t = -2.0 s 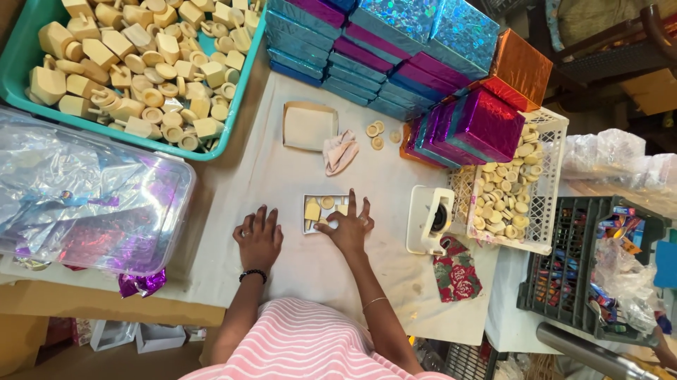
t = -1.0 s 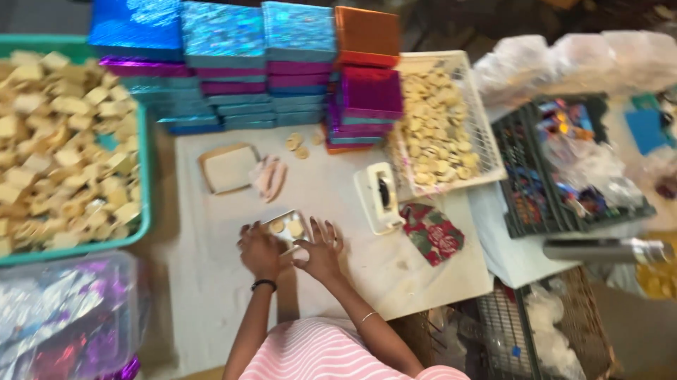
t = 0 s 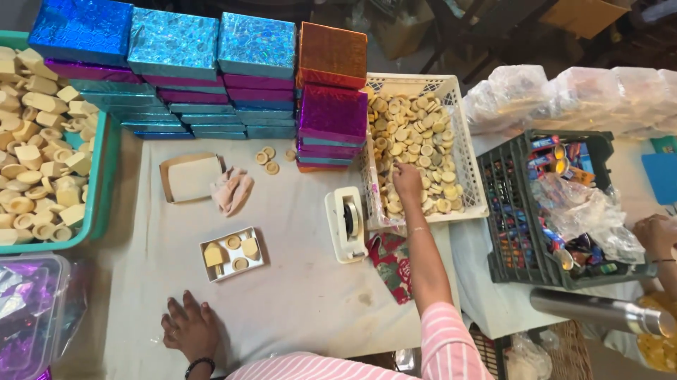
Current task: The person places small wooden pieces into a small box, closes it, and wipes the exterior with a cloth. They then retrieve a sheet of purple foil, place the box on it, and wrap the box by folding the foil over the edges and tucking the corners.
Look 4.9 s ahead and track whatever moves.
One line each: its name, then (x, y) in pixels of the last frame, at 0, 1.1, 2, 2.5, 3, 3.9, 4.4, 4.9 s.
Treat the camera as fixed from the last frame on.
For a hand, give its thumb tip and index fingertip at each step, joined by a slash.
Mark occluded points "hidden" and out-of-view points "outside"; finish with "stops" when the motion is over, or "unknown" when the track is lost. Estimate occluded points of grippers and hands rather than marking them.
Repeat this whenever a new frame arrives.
pale pink cloth: (232, 191) (232, 191) (243, 260) (246, 260) (234, 269) (208, 267) (227, 266) (235, 263)
small round wooden piece: (398, 168) (285, 260) (190, 278) (219, 279) (212, 288) (220, 282) stops
left hand: (206, 305)/(186, 292) (262, 262)/(275, 256) (199, 280)/(196, 264) (216, 278)/(222, 267) (214, 294)/(214, 280) (207, 298)/(207, 283) (217, 294)/(216, 282) (218, 295)/(218, 280)
right hand: (397, 171)/(396, 164) (306, 242)/(300, 232) (251, 256)/(251, 247) (234, 283)/(233, 273) (219, 292)/(220, 277) (231, 283)/(231, 271) (227, 290)/(229, 276) (232, 288)/(233, 275)

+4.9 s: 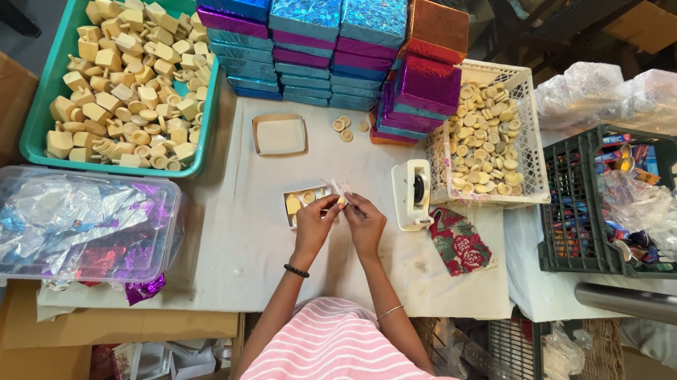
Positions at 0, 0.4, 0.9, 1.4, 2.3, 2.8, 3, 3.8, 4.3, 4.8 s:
small white cardboard box: (304, 203) (304, 203) (304, 203) (304, 203) (322, 203) (324, 201) (323, 201) (310, 207) stops
floral printed box lid: (279, 135) (279, 135) (279, 135) (279, 135) (279, 135) (279, 135) (279, 135) (268, 131) (309, 186) (309, 194)
pale pink cloth: (338, 190) (336, 191) (331, 192) (354, 200) (357, 188) (356, 189) (355, 190) (368, 173) (383, 192) (383, 192)
small round wooden piece: (342, 201) (341, 200) (326, 193) (313, 186) hidden hidden hidden hidden hidden hidden
left hand: (343, 205)/(339, 194) (337, 206)/(337, 195) (339, 207)/(335, 199) (312, 189)/(309, 179) (311, 202)/(311, 203) (314, 201)/(311, 203) (312, 201)/(310, 202) (283, 161)/(289, 148) (302, 203)/(293, 180) (288, 223)/(294, 214)
right hand: (348, 204)/(349, 193) (348, 203)/(350, 191) (347, 204)/(349, 191) (365, 202)/(366, 200) (370, 195)/(370, 193) (369, 194)/(369, 192) (369, 194)/(369, 193) (378, 188)/(382, 178) (341, 188)/(342, 181) (334, 201)/(336, 196)

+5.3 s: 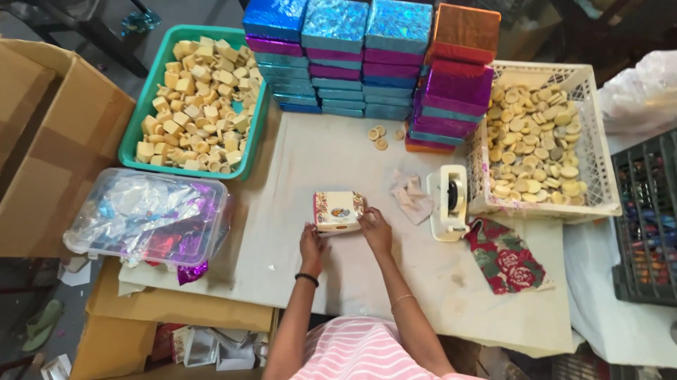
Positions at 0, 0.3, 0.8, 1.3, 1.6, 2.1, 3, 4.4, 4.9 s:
small white cardboard box: (338, 222) (340, 226) (341, 227) (342, 222) (342, 220) (349, 220) (348, 222) (353, 230) (352, 227)
floral printed box lid: (338, 210) (338, 216) (340, 217) (341, 213) (342, 212) (348, 213) (346, 217) stops
pale pink cloth: (411, 197) (411, 197) (411, 197) (411, 197) (411, 197) (411, 197) (404, 200) (349, 197) (344, 194)
left hand: (305, 225)/(313, 225) (323, 223)/(322, 230) (323, 233)/(323, 233) (324, 229)/(323, 229) (324, 229)/(320, 228) (327, 225)/(329, 195) (324, 226)/(324, 202) (336, 223)/(332, 215) (335, 221)/(337, 221)
right hand: (358, 217)/(364, 210) (358, 220)/(365, 213) (360, 227)/(364, 229) (362, 225)/(366, 227) (360, 225)/(364, 227) (363, 228)/(368, 228) (392, 222)/(403, 211) (335, 201)/(324, 194) (329, 200)/(317, 194)

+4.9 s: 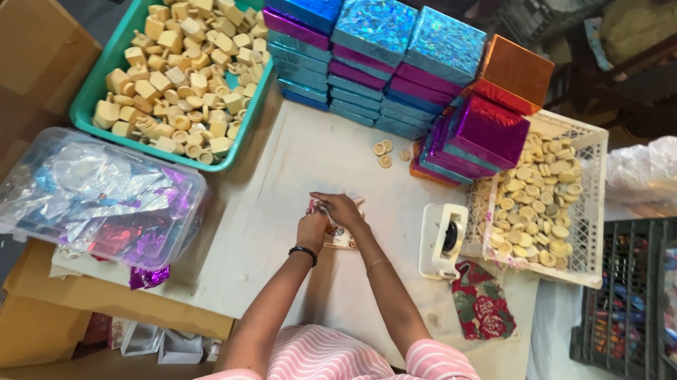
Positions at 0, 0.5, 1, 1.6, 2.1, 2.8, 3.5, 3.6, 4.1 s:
small white cardboard box: (338, 234) (334, 230) (337, 229) (335, 225) (334, 226) (343, 234) (348, 233) (352, 234) (322, 219)
floral printed box lid: (336, 230) (333, 223) (336, 223) (335, 219) (335, 221) (348, 230) (352, 230) (356, 232) (323, 216)
pale pink cloth: (345, 206) (358, 204) (363, 214) (362, 210) (366, 227) (331, 222) (329, 220) (332, 221) (353, 229)
left hand: (320, 225)/(321, 224) (319, 224)/(321, 221) (320, 223)/(320, 211) (319, 224)/(321, 222) (321, 221)/(323, 220) (309, 237)/(318, 221) (306, 228)/(306, 210) (307, 230)/(308, 211) (315, 238)/(299, 217)
right hand: (320, 204)/(308, 194) (345, 211)/(340, 198) (355, 219)/(361, 200) (352, 233)/(364, 215) (353, 245)/(362, 235) (327, 250)/(329, 236) (321, 248)/(314, 229) (333, 249)/(321, 234) (354, 249)/(350, 234)

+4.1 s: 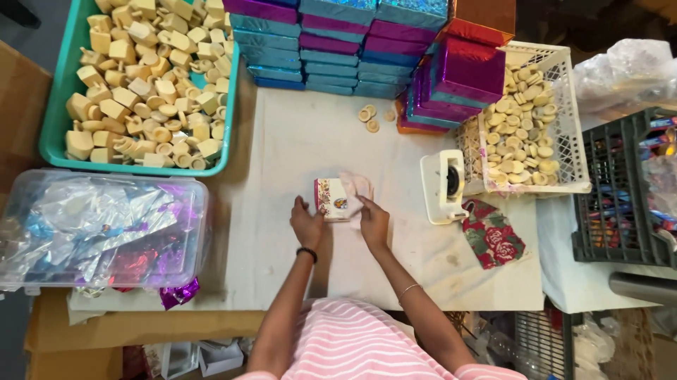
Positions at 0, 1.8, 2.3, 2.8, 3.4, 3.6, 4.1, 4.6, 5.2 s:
pale pink cloth: (357, 193) (329, 168) (371, 131) (352, 147) stops
clear plastic container lid: (104, 229) (104, 229) (104, 229) (104, 229) (104, 229) (37, 266) outside outside outside
bunch of crumpled colored foil: (95, 225) (95, 225) (95, 225) (95, 225) (95, 225) (95, 225) (95, 225) (34, 271) (49, 249)
right hand: (362, 211)/(354, 198) (350, 167)/(335, 152) (394, 152)/(398, 142) (357, 177)/(352, 171) (277, 225)/(265, 222) (209, 273)/(188, 260) (152, 238)/(127, 241) (144, 215)/(114, 214) (139, 215)/(112, 212)

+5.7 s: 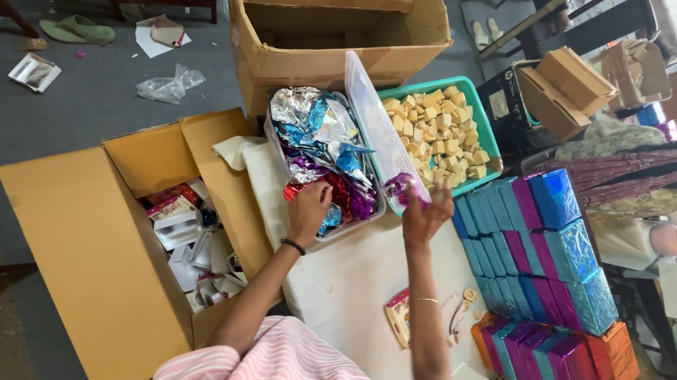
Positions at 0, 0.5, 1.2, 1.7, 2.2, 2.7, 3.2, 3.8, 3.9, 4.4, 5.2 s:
purple and silver foil sheet: hidden hidden hidden (311, 168) (324, 164) (332, 176) (308, 174) (302, 188) (292, 189) (145, 233) (252, 163)
bunch of crumpled colored foil: (323, 151) (327, 151) (327, 150) (324, 141) (333, 133) (325, 124) (328, 120) (328, 125) (327, 124) (326, 152) (321, 135)
left hand: (331, 187)/(327, 188) (319, 175)/(319, 166) (330, 212)/(332, 207) (334, 207)/(340, 191) (329, 202)/(329, 193) (321, 190)/(316, 192) (305, 199)/(308, 197) (266, 204)/(268, 201) (252, 214)/(253, 210) (113, 271)/(116, 262) (307, 172)/(317, 165)
right hand: (412, 190)/(418, 183) (394, 205)/(392, 194) (350, 219)/(340, 197) (357, 179)/(348, 172) (369, 204)/(365, 199) (332, 216)/(331, 210) (336, 171)/(359, 122) (359, 155)/(357, 149) (358, 154)/(356, 149) (356, 157)/(354, 149) (335, 159)/(333, 145)

